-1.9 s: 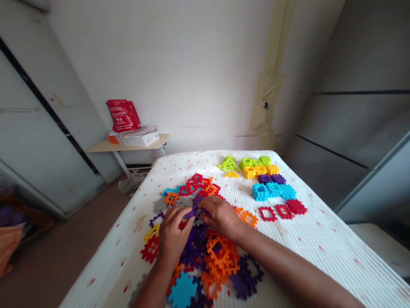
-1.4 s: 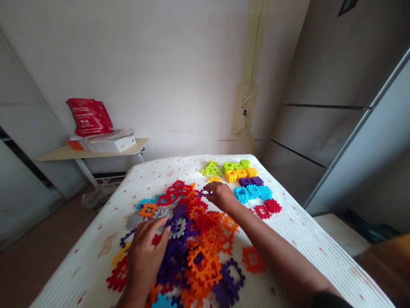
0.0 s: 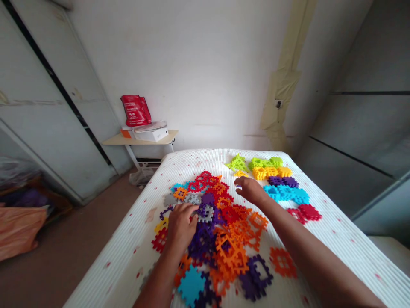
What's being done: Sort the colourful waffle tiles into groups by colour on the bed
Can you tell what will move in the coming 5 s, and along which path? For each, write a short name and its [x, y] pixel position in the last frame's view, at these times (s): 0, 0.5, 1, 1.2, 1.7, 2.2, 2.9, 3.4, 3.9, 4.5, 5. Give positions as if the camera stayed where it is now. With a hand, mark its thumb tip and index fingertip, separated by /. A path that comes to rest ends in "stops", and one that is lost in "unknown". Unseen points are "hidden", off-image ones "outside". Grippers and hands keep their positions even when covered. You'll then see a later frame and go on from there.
purple triangular waffle tile: hidden [200, 208] [200, 208] [203, 207] [243, 177] [242, 182] stops
solid purple square tile: [208, 199] [208, 199] [208, 199] [208, 199] [208, 199] [208, 199] [208, 199] [207, 198] [269, 167] [289, 179] [288, 179]
left hand: [194, 215]/[199, 208] [197, 212]/[201, 210] [202, 212]/[200, 209] [205, 214]/[203, 209] [194, 208]/[194, 207] [195, 209]/[195, 207] [197, 212]/[200, 210] stops
right hand: [238, 189]/[234, 185] [228, 203]/[226, 201] [207, 215]/[203, 203] [208, 214]/[202, 201] [249, 180]/[244, 179] [246, 182]/[243, 181] [232, 186]/[228, 181] [211, 204]/[204, 196] [264, 173]/[269, 166] [288, 181]/[293, 179] [286, 180]/[292, 179]

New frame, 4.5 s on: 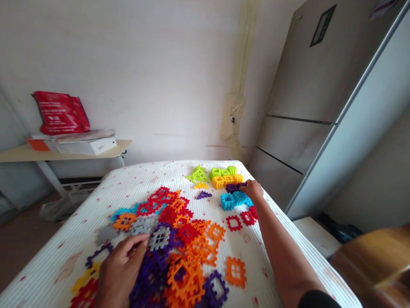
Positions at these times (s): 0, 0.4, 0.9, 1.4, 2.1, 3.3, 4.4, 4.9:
grey square window tile: [160, 238] [160, 238] [160, 238] [160, 238] [160, 238] [142, 231] [145, 225] [145, 225]
purple square frame tile: hidden hidden hidden hidden hidden [159, 235] [159, 238] [168, 236]
left hand: [147, 242]/[148, 239] [146, 241]/[148, 239] [148, 242]/[149, 239] [148, 243]/[148, 240] [143, 243]/[148, 239] [142, 239]/[145, 230] [150, 250]/[155, 243] [163, 245]/[160, 247]
right hand: [241, 187]/[245, 185] [240, 187]/[245, 185] [249, 198]/[237, 188] [247, 201]/[235, 190] [243, 193]/[235, 183] [215, 236]/[213, 238] [215, 235]/[213, 239] [178, 258]/[180, 230]

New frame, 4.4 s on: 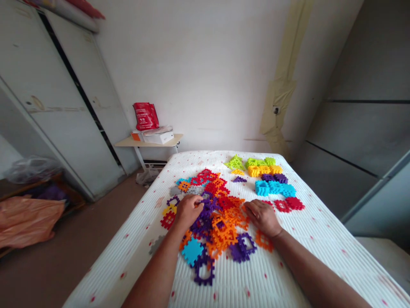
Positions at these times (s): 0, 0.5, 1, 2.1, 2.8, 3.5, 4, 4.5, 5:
purple square frame tile: [205, 199] [212, 197] [211, 195] [212, 199] [258, 177] [255, 179] stops
left hand: [200, 204]/[203, 202] [209, 201]/[207, 202] [210, 200]/[208, 203] [210, 201]/[207, 200] [205, 197]/[203, 194] stops
right hand: [247, 207]/[246, 210] [219, 211]/[220, 195] [217, 207]/[215, 188] [215, 206]/[218, 200] [257, 172]/[263, 171] [256, 176]/[255, 175] unknown

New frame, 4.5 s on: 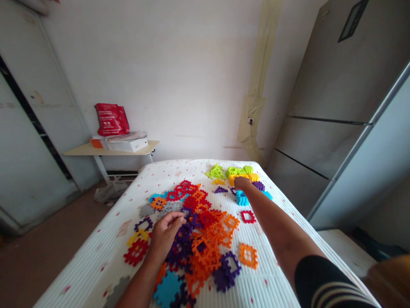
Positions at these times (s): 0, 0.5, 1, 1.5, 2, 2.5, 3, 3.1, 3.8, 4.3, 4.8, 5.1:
purple square window tile: hidden [192, 217] [193, 219] [193, 216] [189, 213] [187, 213] [192, 203] [215, 185] [246, 185] stops
left hand: [182, 217]/[183, 215] [182, 217]/[183, 217] [179, 219]/[182, 217] [179, 218]/[182, 214] [181, 217]/[183, 219] [181, 216]/[180, 219] [180, 216]/[180, 216] [179, 214]/[179, 215] [180, 215]/[180, 216] [180, 215]/[180, 216] [179, 218]/[179, 218] [171, 224]/[177, 219]
right hand: [233, 187]/[235, 183] [235, 185]/[236, 182] [202, 223]/[197, 214] [196, 226]/[189, 209] [194, 226]/[190, 206] [185, 226]/[189, 209] [196, 209]/[200, 199] [215, 192]/[220, 187] [245, 187]/[250, 183] [245, 186]/[250, 183] [272, 167]/[269, 168] [260, 172]/[258, 172]

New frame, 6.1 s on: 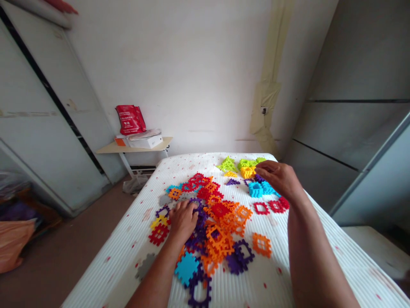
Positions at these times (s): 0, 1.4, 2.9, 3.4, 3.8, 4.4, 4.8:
purple square frame tile: [197, 204] [199, 205] [198, 205] [233, 175] [247, 182] stops
left hand: [194, 213]/[197, 210] [192, 207]/[197, 209] [195, 206]/[192, 205] [192, 202]/[190, 198] stops
right hand: [258, 170]/[256, 171] [207, 203]/[205, 202] [198, 212]/[202, 204] [231, 182]/[236, 176] [245, 182]/[249, 175] [247, 182]/[250, 176] [248, 180]/[250, 175]

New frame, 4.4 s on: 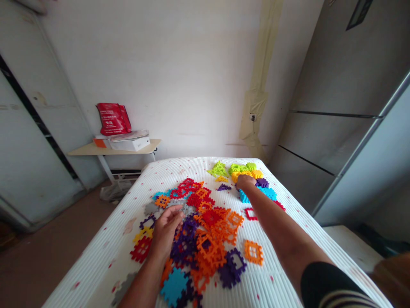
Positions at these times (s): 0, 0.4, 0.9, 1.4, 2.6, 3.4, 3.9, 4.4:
purple square frame tile: hidden hidden hidden [189, 222] [188, 222] [188, 215] [233, 178] [238, 187]
left hand: [183, 213]/[181, 208] [184, 213]/[181, 208] [184, 213]/[181, 208] [183, 213]/[181, 208] [183, 224]/[186, 221] [187, 214]/[181, 219] [182, 213]/[180, 211] [184, 213]/[181, 211]
right hand: [238, 188]/[240, 181] [239, 185]/[241, 181] [238, 190]/[239, 182] [237, 189]/[239, 181] [217, 199]/[219, 198] [188, 224]/[191, 214] [231, 183]/[236, 179] [237, 187]/[240, 179]

